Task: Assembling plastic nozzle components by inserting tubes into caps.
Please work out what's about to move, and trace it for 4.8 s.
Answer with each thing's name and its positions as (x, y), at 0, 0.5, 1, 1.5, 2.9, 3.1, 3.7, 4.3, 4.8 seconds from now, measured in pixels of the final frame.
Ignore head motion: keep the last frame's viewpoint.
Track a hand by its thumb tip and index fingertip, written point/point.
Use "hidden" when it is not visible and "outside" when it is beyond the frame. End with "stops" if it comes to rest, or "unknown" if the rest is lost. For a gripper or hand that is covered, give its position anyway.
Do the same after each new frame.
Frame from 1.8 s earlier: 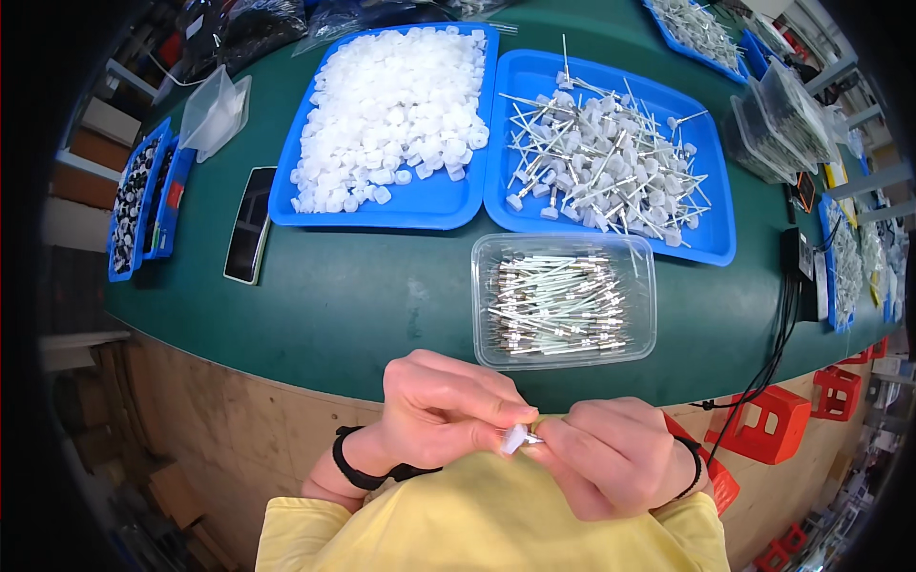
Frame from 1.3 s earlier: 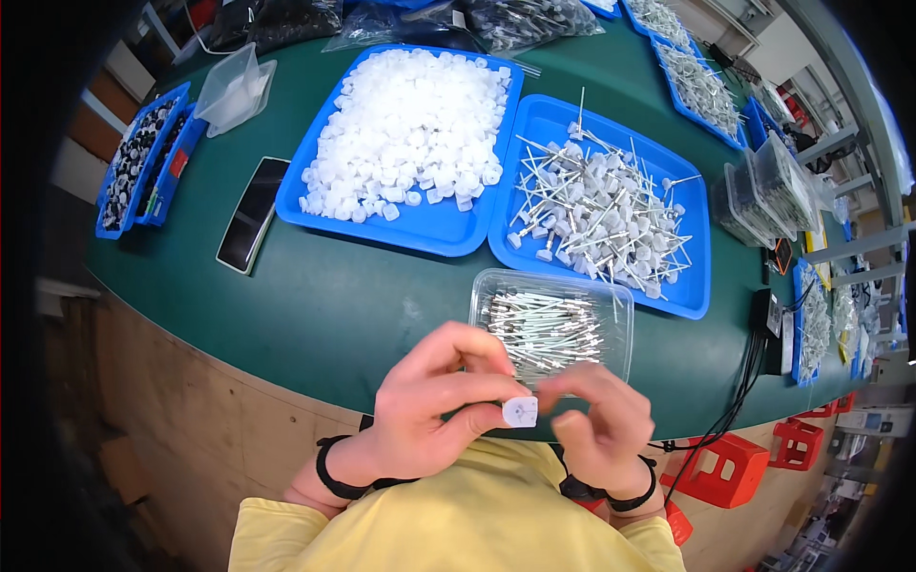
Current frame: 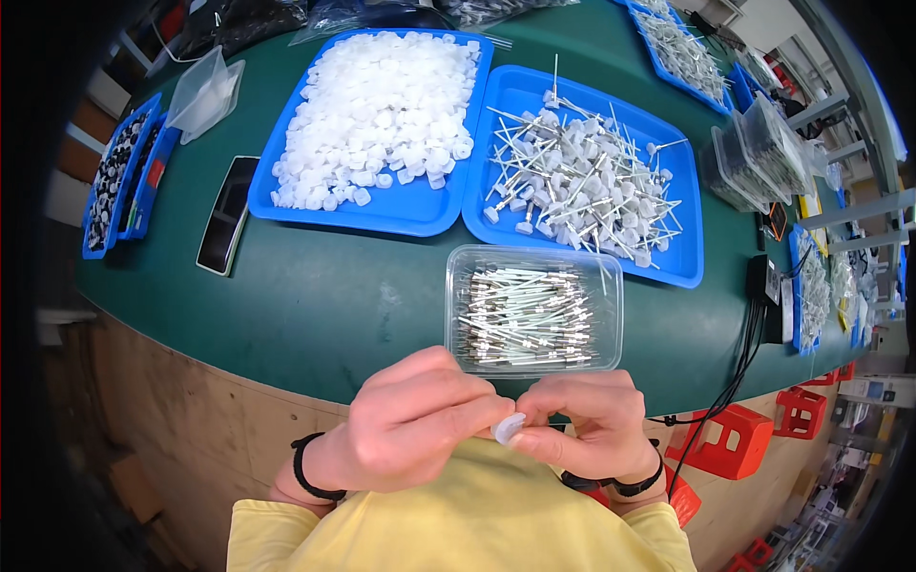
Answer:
white cap with tube fitted: (510, 426) (520, 361) hidden hidden hidden hidden hidden hidden hidden
white plastic cap: hidden hidden hidden (390, 196) (482, 371) (482, 372) (492, 403) (490, 376) (473, 369)
thin tube with metal tip: hidden hidden hidden hidden (598, 348) (604, 354) (595, 403) (590, 417) (573, 419)
left hand: (475, 412)/(499, 405) (519, 374)/(537, 352) (404, 172)/(407, 151) (402, 203)/(389, 189) (476, 375)/(489, 347) (479, 377)/(488, 349) (489, 411)/(492, 373) (487, 375)/(507, 355) (487, 376)/(505, 362)
right hand: (521, 432)/(514, 416) (524, 398)/(531, 361) (674, 175)/(682, 178) (537, 308)/(532, 299) (634, 283)/(555, 318) (644, 284)/(566, 317) (571, 416)/(564, 395) (546, 419)/(558, 396) (513, 416)/(540, 390)

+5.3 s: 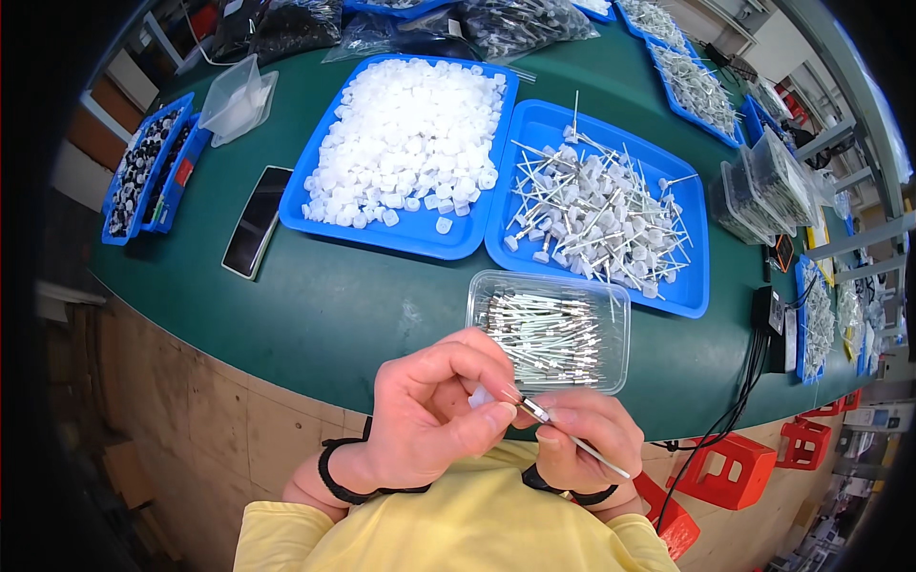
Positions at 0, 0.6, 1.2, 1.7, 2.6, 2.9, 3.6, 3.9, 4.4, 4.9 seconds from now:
white plastic cap: (481, 398) (477, 402) (479, 406) (479, 412) (480, 412) (480, 415) (490, 426) (496, 430) (501, 433) (498, 415)
thin tube with metal tip: (572, 438) (568, 448) (566, 456) (565, 462) (568, 461) (568, 466) (574, 479) (579, 481) (583, 483) (587, 452)
left hand: (500, 411)/(504, 393) (501, 418)/(510, 406) (501, 425)/(512, 406) (500, 429)/(508, 418) (502, 428)/(509, 420) (502, 435)/(510, 423) (514, 442)/(522, 435) (518, 447)/(522, 440) (523, 447)/(532, 441) (517, 428)/(524, 419)
right hand: (517, 430)/(543, 410) (509, 439)/(539, 420) (506, 445)/(540, 428) (507, 453)/(544, 437) (509, 450)/(544, 433) (508, 455)/(543, 439) (526, 468)/(552, 455) (526, 469)/(559, 457) (530, 466)/(567, 459) (534, 443)/(556, 424)

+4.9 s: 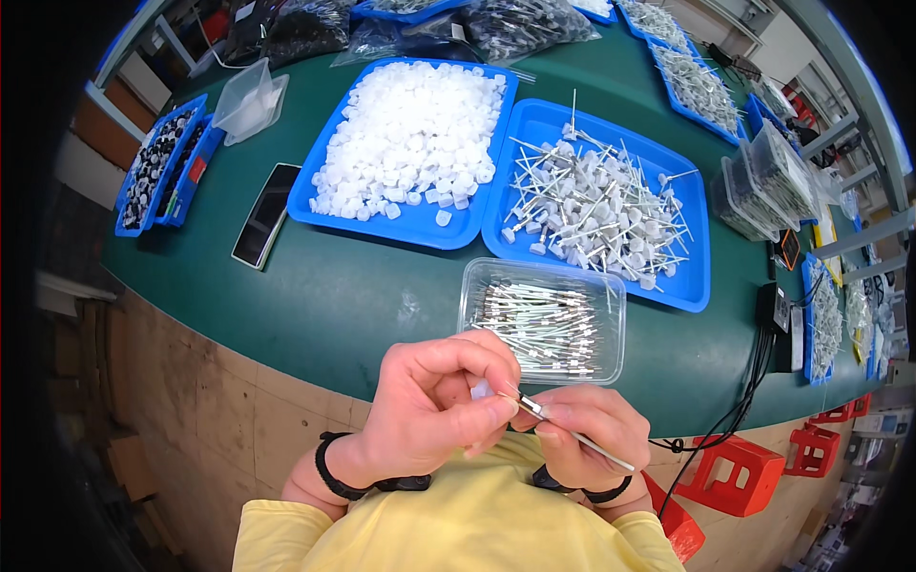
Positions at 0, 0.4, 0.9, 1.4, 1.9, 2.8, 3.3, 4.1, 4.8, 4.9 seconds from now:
white plastic cap: (481, 390) (476, 392) (463, 389) (449, 347) (473, 404) (468, 386) (463, 385) (453, 372) stops
thin tube with metal tip: (572, 433) (569, 436) (553, 447) (587, 402) (561, 446) (540, 449) (530, 458) (495, 457) stops
left hand: (500, 405)/(507, 396) (496, 406)/(503, 397) (485, 396)/(489, 394) (446, 349)/(471, 313) (463, 408)/(498, 381) (451, 391)/(489, 363) (442, 387)/(480, 363) (445, 378)/(470, 345) (430, 376)/(473, 347) (430, 376)/(473, 347)
right hand: (520, 426)/(540, 403) (520, 431)/(536, 410) (514, 437)/(532, 418) (544, 407)/(551, 382) (517, 438)/(527, 417) (506, 424)/(516, 409) (501, 423)/(514, 411) (485, 422)/(497, 396) (491, 412)/(488, 392) (489, 414)/(489, 394)

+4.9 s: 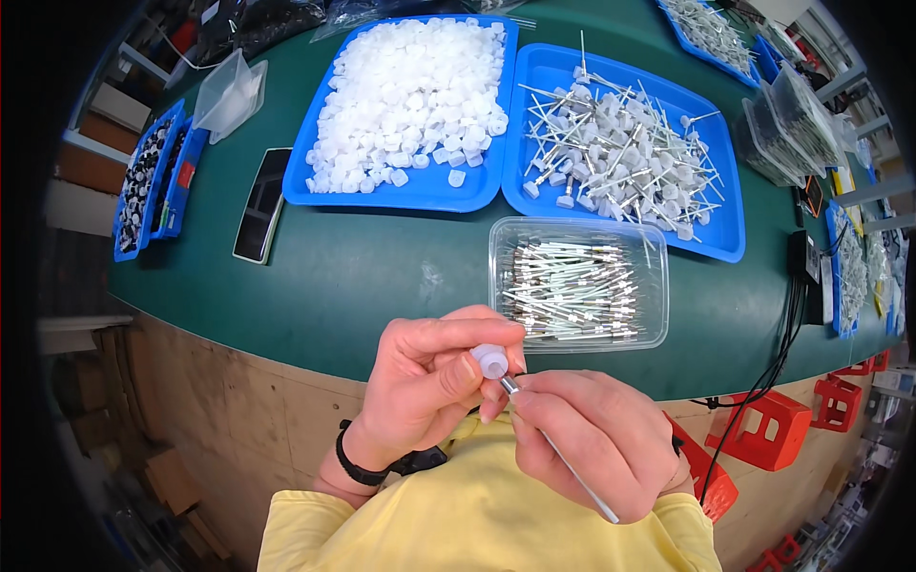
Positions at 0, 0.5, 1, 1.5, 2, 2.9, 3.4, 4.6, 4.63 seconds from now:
white plastic cap: (490, 360) (489, 367) (493, 371) (512, 363) (512, 409) (511, 365) (532, 376) hidden hidden
thin tube with metal tip: (557, 449) (559, 448) (558, 450) (564, 378) (546, 420) hidden hidden hidden hidden
left hand: (466, 367)/(513, 327) (474, 381)/(509, 332) (482, 387)/(514, 336) (512, 376)/(519, 334) (511, 417)/(516, 392) (526, 374)/(531, 341) (520, 375)/(527, 341) (457, 191)/(441, 180) (456, 191)/(441, 179)
right hand: (537, 402)/(539, 383) (533, 398)/(538, 383) (528, 402)/(538, 383) (557, 405)/(578, 354) (561, 423)/(563, 404) (519, 366)/(525, 335) (542, 373)/(545, 360) (678, 165)/(685, 154) (664, 184)/(669, 171)

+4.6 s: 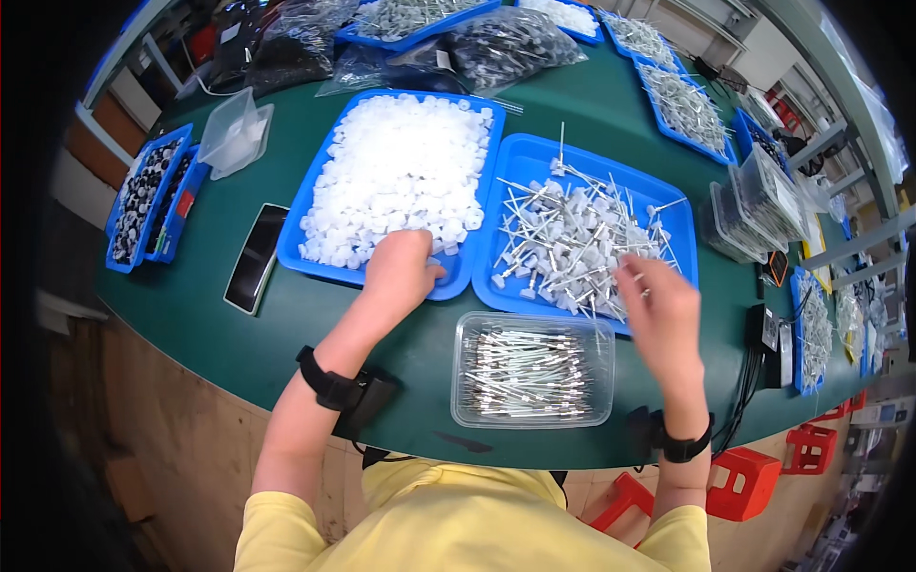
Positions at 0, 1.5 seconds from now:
left hand: (435, 270)/(423, 258) (470, 439)/(500, 421)
right hand: (619, 282)/(625, 270) (532, 405)/(510, 395)

